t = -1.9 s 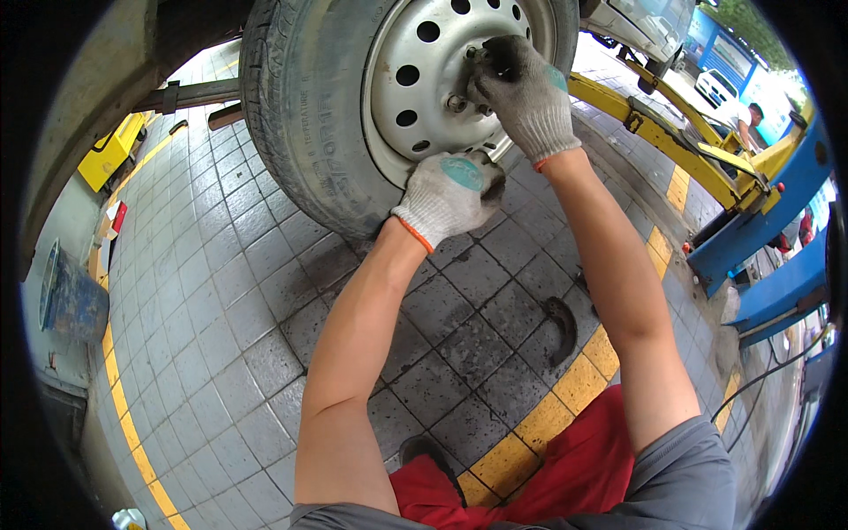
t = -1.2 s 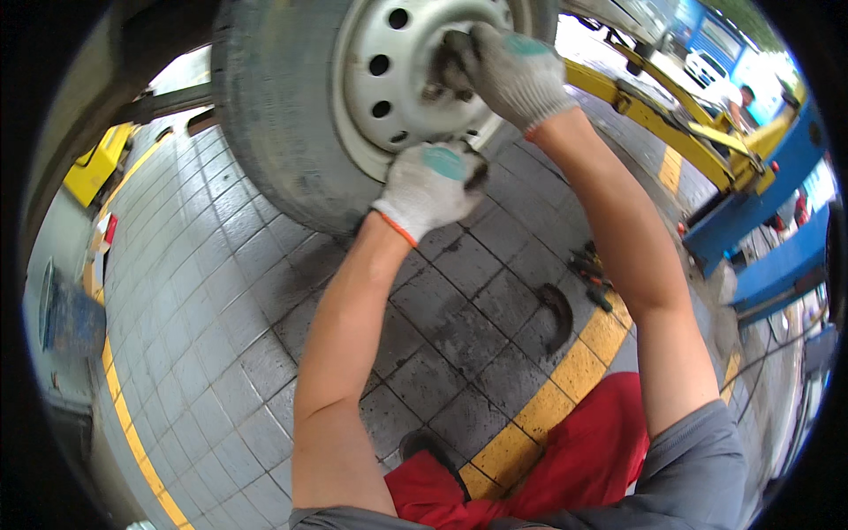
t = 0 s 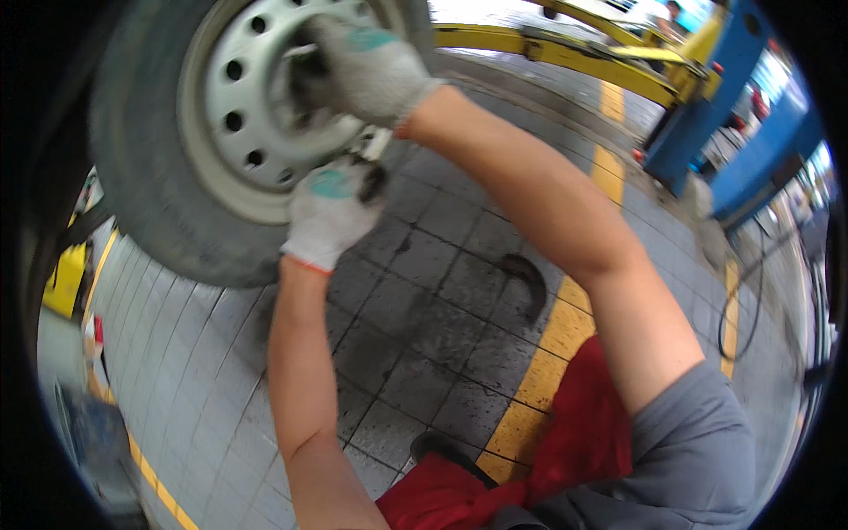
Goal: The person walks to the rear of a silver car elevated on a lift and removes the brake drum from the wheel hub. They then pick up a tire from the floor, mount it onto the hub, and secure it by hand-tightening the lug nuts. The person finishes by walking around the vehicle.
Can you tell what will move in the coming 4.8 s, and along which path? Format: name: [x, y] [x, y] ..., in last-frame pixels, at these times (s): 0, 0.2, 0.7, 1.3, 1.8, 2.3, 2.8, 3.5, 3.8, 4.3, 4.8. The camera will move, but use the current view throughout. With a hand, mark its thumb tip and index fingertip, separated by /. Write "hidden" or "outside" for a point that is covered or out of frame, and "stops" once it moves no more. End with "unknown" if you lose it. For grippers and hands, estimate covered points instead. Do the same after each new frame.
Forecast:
green-handled screwdriver: [572, 253] [572, 253] [572, 253] [572, 253] [572, 253] [572, 253] [572, 253] [572, 253] [572, 253] [572, 253] [589, 289]
silver steel wheel with tire: [272, 106] [273, 108] [279, 118] [276, 123] [276, 116] [279, 109] [286, 107] stops
steel lug nut: hidden hidden hidden [344, 44] [348, 48] [345, 61] hidden hidden hidden hidden hidden
left hand: [376, 190]/[362, 172] [386, 190]/[371, 170] [389, 185]/[377, 177] [385, 183]/[373, 171] [405, 214]/[390, 197] [373, 230]/[347, 215] [234, 79]/[210, 49] [454, 294]/[455, 277] [492, 287]/[490, 271] [560, 228]/[562, 210] [584, 300]/[574, 284]
right hand: [306, 78]/[311, 41] [310, 72]/[318, 46] [325, 66]/[326, 39] [311, 53]/[327, 36] [317, 35]/[336, 23] outside [402, 233]/[386, 229] [637, 290]/[631, 294] [620, 311]/[614, 315] [600, 330]/[592, 333] [645, 391]/[636, 397]

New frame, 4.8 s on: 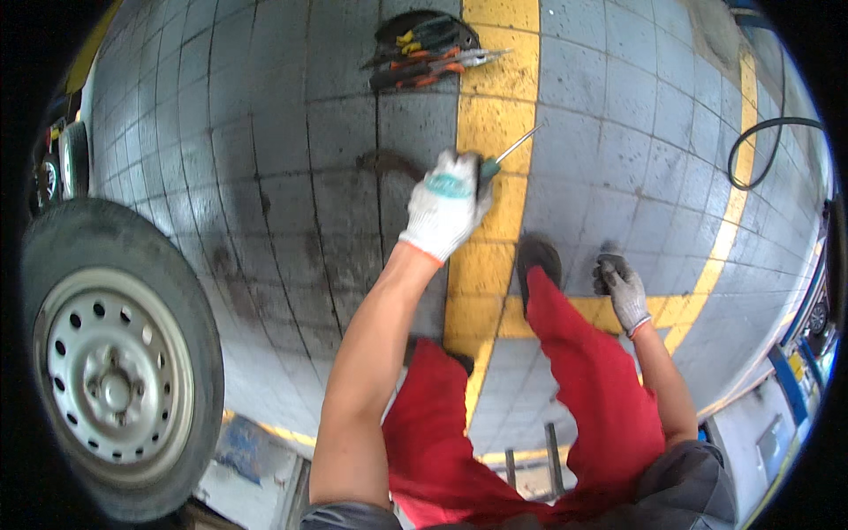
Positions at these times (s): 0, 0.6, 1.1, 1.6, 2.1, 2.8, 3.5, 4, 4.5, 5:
green-handled screwdriver: [493, 164] [403, 502] outside outside outside outside [257, 503] [193, 475] [145, 441] [115, 404]
left hand: [485, 191]/[466, 166] [422, 512]/[409, 504] outside outside outside outside [252, 505]/[261, 504] [193, 473]/[195, 474] [145, 441]/[148, 441] [117, 406]/[119, 406]
right hand: [605, 267]/[597, 268] [689, 376]/[681, 370] [577, 511]/[574, 500] outside outside [250, 518]/[253, 510] [161, 456]/[164, 451] [136, 441]/[139, 437] [106, 418]/[107, 411] [95, 388]/[99, 385]

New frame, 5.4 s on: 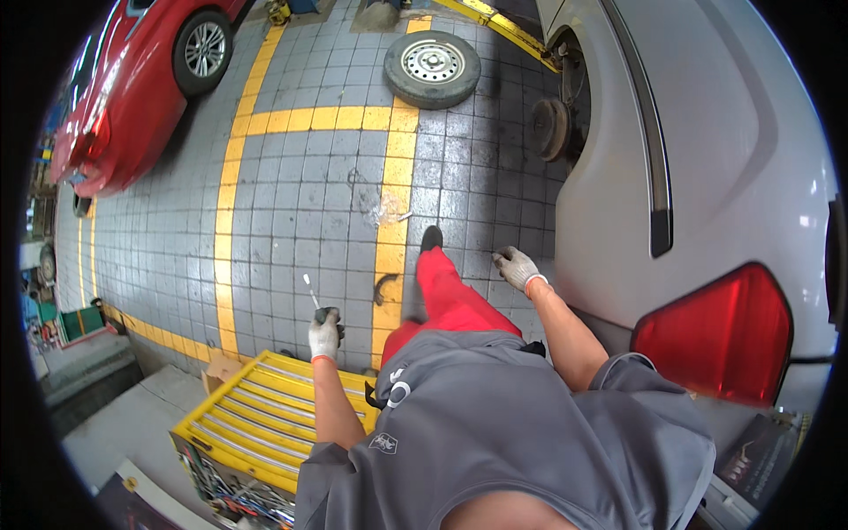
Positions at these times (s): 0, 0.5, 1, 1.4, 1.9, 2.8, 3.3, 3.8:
green-handled screwdriver: [319, 310] [318, 166] [328, 59] [420, 52] [418, 61] [299, 200] [355, 275] hidden
left hand: [335, 310]/[335, 313] [333, 167]/[333, 176] [337, 63]/[337, 75] [439, 46]/[440, 69] [434, 70]/[416, 85] [440, 73]/[432, 73] [481, 286]/[484, 281] [513, 398]/[514, 387]
right hand: [495, 257]/[499, 257] [481, 167]/[483, 170] [461, 150]/[468, 158] [402, 46]/[435, 53] [410, 48]/[426, 64] [308, 200]/[300, 198] [357, 297]/[354, 292] [384, 365]/[382, 366]

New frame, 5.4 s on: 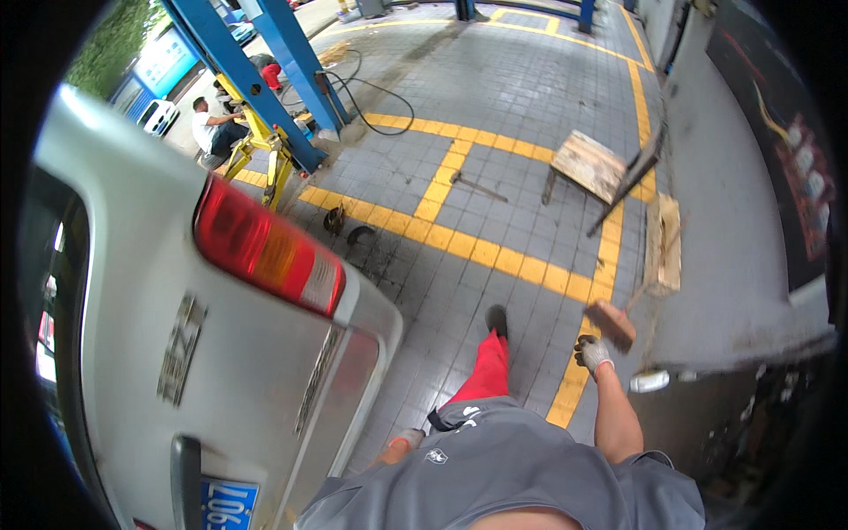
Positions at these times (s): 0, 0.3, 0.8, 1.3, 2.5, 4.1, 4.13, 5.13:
long silver tire lever: hidden hidden hidden hidden [350, 87] [350, 87] [350, 90] [326, 84]
left hand: [422, 433]/[421, 433] [444, 322]/[443, 328] [440, 199]/[444, 205] [453, 163]/[454, 168] [373, 93]/[376, 95] [335, 72]/[337, 73] [335, 73]/[337, 74] [345, 64]/[346, 67]
right hand: [583, 345]/[579, 344] [596, 285]/[592, 291] [574, 171]/[575, 173] [509, 82]/[504, 84] [403, 43]/[405, 46] [347, 87]/[349, 88] [346, 90]/[348, 91] [324, 83]/[326, 83]

